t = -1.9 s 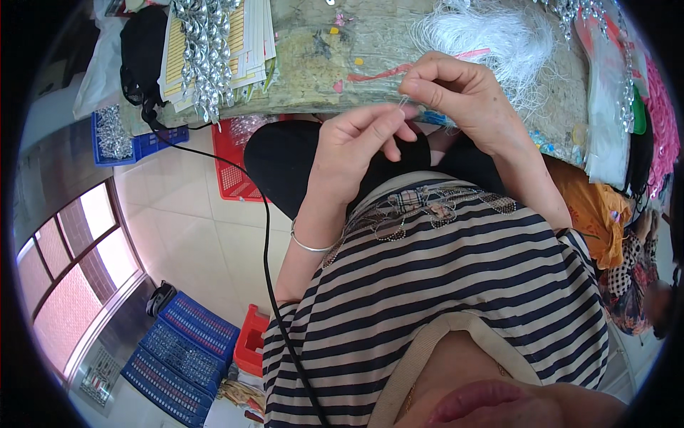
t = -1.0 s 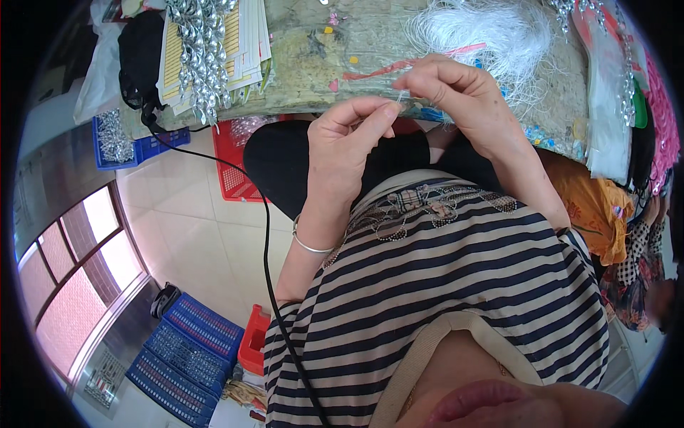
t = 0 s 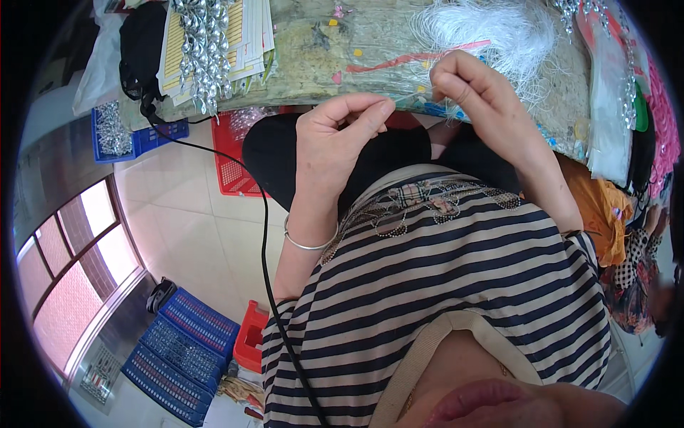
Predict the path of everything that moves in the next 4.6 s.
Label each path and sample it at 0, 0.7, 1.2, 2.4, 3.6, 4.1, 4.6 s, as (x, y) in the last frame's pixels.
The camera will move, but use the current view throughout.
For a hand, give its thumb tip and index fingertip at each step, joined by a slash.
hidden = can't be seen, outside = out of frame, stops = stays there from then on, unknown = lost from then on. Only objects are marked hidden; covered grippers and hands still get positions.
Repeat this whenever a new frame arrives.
thin white string: (411, 96) (387, 92) (394, 95) (392, 98) (393, 99) (404, 103) (398, 106)
left hand: (388, 107)/(386, 97) (385, 102)/(391, 97) (392, 107)/(389, 109) (391, 111)/(390, 102) (393, 112)/(395, 102) (394, 114)/(396, 104) (388, 116)/(396, 116)
right hand: (440, 79)/(440, 87) (405, 115)/(403, 109) (404, 89)/(406, 97) (411, 103)/(404, 93) (408, 96)/(402, 96) (410, 110)/(394, 89) (406, 118)/(395, 106)

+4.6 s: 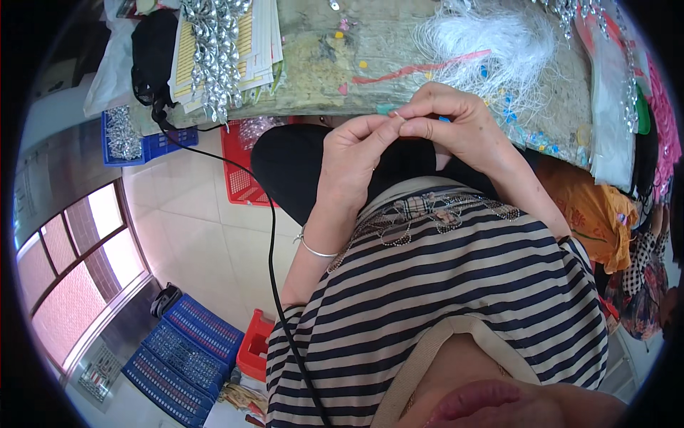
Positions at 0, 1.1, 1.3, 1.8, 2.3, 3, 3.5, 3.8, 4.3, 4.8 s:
twisted silver ornament: hidden hidden hidden (385, 144) (230, 52) hidden hidden hidden hidden hidden
twisted silver ornament: hidden hidden hidden hidden hidden hidden outside (386, 97) (384, 102) (399, 128)
left hand: (391, 126)/(398, 126) (380, 139)/(389, 141) (389, 155)/(399, 143) (363, 183)/(370, 167) (239, 82)/(233, 71) (317, 109)/(307, 85) (353, 130)/(352, 113) (411, 107)/(392, 68) (379, 126)/(388, 133) (397, 150)/(398, 137)
right hand: (407, 127)/(397, 116) (439, 69)/(437, 80) (440, 70)/(435, 78) (474, 35)/(467, 43) (462, 50)/(447, 44) outside outside (422, 110)/(398, 89) (444, 56)/(438, 37) outside

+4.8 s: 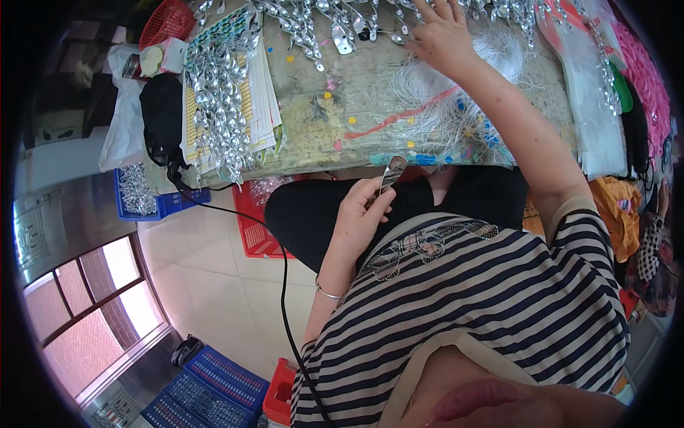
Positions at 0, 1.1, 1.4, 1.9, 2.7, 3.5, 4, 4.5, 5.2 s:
twisted silver ornament: (391, 174) (336, 169) (348, 170) (361, 173) (363, 174) (362, 163) (370, 165) (373, 166) (381, 171)
thin white string: hidden (387, 160) (380, 166) (380, 186) (383, 189) (382, 161) (401, 172) (392, 156) (399, 156)
left hand: (392, 195)/(392, 182) (364, 186)/(367, 182) (370, 180)/(373, 179) (385, 188)/(387, 187) (383, 190)/(386, 191) (367, 179)/(375, 167) (378, 182)/(374, 159) (381, 184)/(377, 160) (386, 187)/(386, 165)
right hand: (402, 37)/(406, 21) (425, 136)/(425, 143) (427, 130)/(422, 118) (386, 190)/(381, 185) (388, 191)/(381, 186) (399, 154)/(398, 156) (399, 156)/(396, 156) (411, 147)/(410, 144) (408, 139)/(407, 136)

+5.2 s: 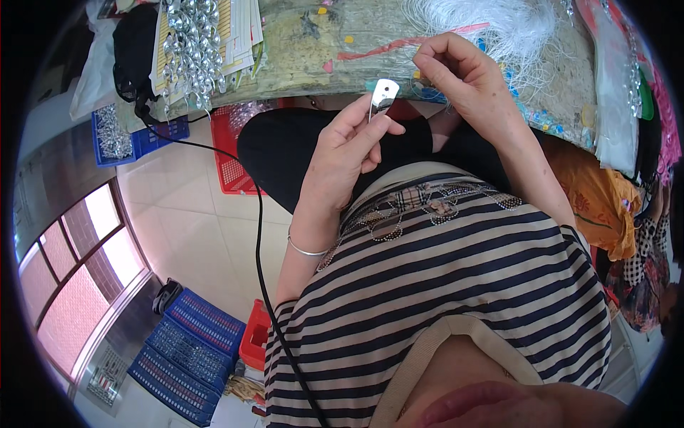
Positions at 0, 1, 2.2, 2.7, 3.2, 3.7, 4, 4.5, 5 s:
twisted silver ornament: (382, 100) (370, 95) (365, 98) (369, 100) (371, 99) (373, 99) (374, 99) (375, 98) (380, 99)
thin white string: (406, 83) (387, 110) (383, 100) (390, 97) (393, 93) (395, 93) (386, 96) (382, 99) (388, 89)
left hand: (386, 118)/(387, 93) (378, 114)/(379, 92) (370, 115)/(370, 94) (375, 118)/(374, 95) unknown
right hand: (422, 65)/(419, 63) (413, 113)/(413, 111) (408, 96)/(407, 96) (410, 92)/(416, 91) (411, 88)/(416, 85) (413, 87)/(419, 84) (402, 103)/(408, 101) (400, 107)/(406, 106) (399, 96)/(405, 93)

